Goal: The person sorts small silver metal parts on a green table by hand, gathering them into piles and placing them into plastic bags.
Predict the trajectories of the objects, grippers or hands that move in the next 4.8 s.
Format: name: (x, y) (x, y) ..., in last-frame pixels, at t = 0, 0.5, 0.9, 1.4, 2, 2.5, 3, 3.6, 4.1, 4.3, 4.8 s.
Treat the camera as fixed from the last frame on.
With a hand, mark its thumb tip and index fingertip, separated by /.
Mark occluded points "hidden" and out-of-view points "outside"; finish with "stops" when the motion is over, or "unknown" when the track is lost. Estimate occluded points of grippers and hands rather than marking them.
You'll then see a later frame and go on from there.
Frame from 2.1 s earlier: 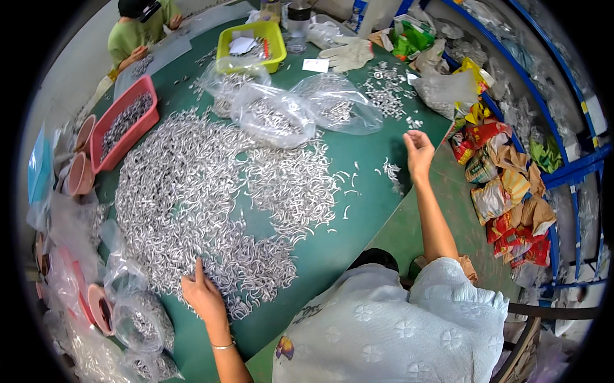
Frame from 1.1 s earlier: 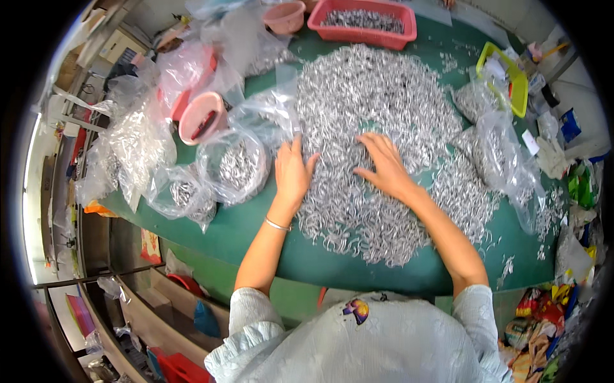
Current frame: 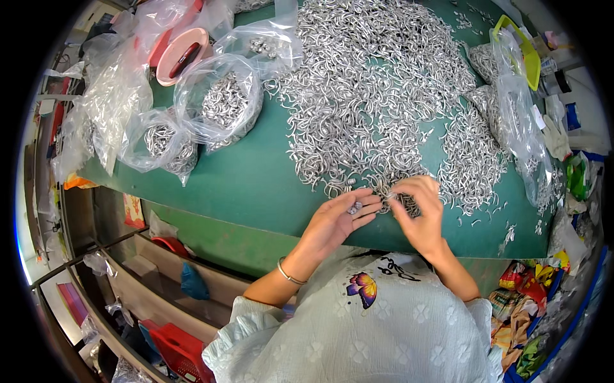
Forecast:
handful of small silver metal beads: (355, 208) (337, 203) (321, 199) hidden hidden hidden hidden hidden hidden hidden hidden
left hand: (353, 196)/(370, 189) (336, 192)/(346, 181) (323, 189)/(327, 173) (286, 196)/(287, 186) (284, 200)/(293, 197) stops
right hand: (385, 205)/(388, 195) (345, 105)/(346, 74) (313, 90)/(326, 45) (309, 89)/(317, 53) (320, 92)/(322, 67) (361, 129)/(357, 104) (419, 132)/(419, 114) (361, 80)/(360, 82) (362, 81)/(359, 79) (365, 80)/(364, 77) (425, 101)/(417, 97)

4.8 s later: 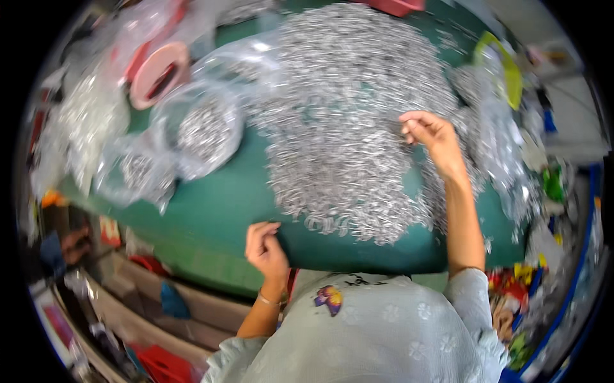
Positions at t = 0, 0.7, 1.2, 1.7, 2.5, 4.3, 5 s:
left hand: (266, 232)/(275, 224) (258, 225)/(267, 221) (291, 228)/(297, 220) (322, 229)/(325, 221) (330, 216)/(347, 220) (341, 230)/(352, 220) (340, 234)/(351, 216)
right hand: (405, 127)/(397, 123) (512, 234)/(514, 235) (391, 155)/(393, 136) (375, 149)/(377, 140) (349, 199)/(350, 191) (392, 126)/(393, 119) (450, 172)/(453, 161)

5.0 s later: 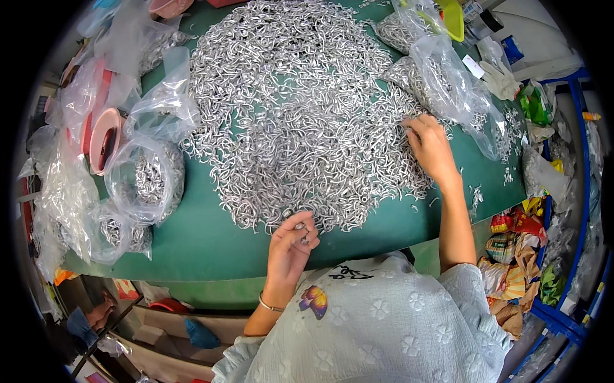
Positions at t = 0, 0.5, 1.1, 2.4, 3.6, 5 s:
right hand: (408, 134)/(408, 121) (397, 112)/(391, 111) (385, 111)/(388, 106) (406, 122)/(408, 100) (347, 144)/(348, 122) (366, 178)/(363, 161)

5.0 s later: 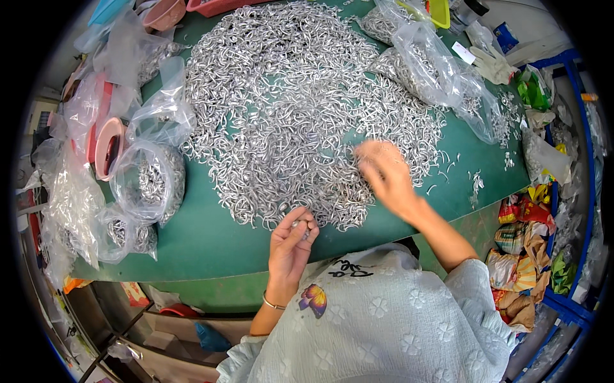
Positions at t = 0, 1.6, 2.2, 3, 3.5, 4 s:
grid-shaped silver metal piece: hidden hidden (407, 135) (421, 136) hidden hidden
right hand: (360, 168)/(355, 152) (374, 147)/(373, 128) (397, 122)/(401, 119) (424, 123)/(426, 123) (477, 105)/(480, 94) (347, 140)/(339, 110)

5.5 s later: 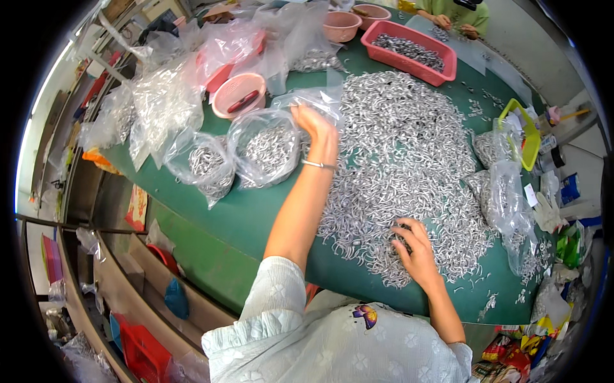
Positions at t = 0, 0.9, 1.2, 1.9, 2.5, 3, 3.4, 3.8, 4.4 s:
left hand: (298, 105)/(297, 97) (358, 268)/(373, 261) (345, 259)/(367, 253) (360, 263)/(377, 257) (405, 265)/(421, 245) (400, 263)/(416, 251) (390, 254)/(400, 247) (390, 201)/(388, 190) (378, 194)/(392, 175)
right hand: (395, 243)/(395, 232) (403, 261)/(414, 242) (408, 249)/(417, 239) (439, 226)/(442, 218) (461, 238)/(463, 236) (522, 253)/(526, 249) (425, 269)/(440, 247) (458, 255)/(464, 251) (479, 256)/(483, 248)

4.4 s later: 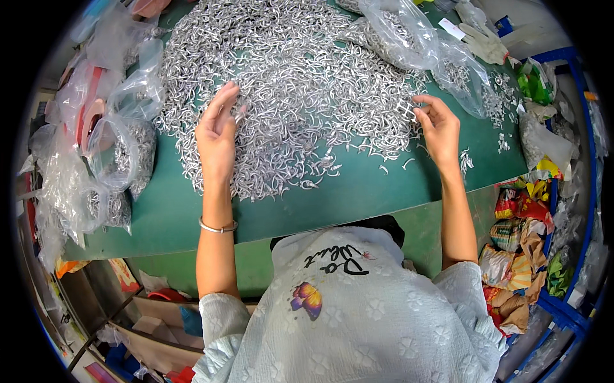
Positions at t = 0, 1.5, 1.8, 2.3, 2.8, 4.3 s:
left hand: (232, 117)/(233, 87) (315, 199)/(324, 180) (277, 193)/(280, 176) (239, 183)/(239, 169) (270, 204)/(263, 189) (278, 222)/(271, 211)
right hand: (414, 112)/(413, 101) (358, 128)/(360, 116) (332, 174)/(329, 158) (322, 188)/(315, 172) (305, 187)/(294, 177) (296, 216)/(287, 205)

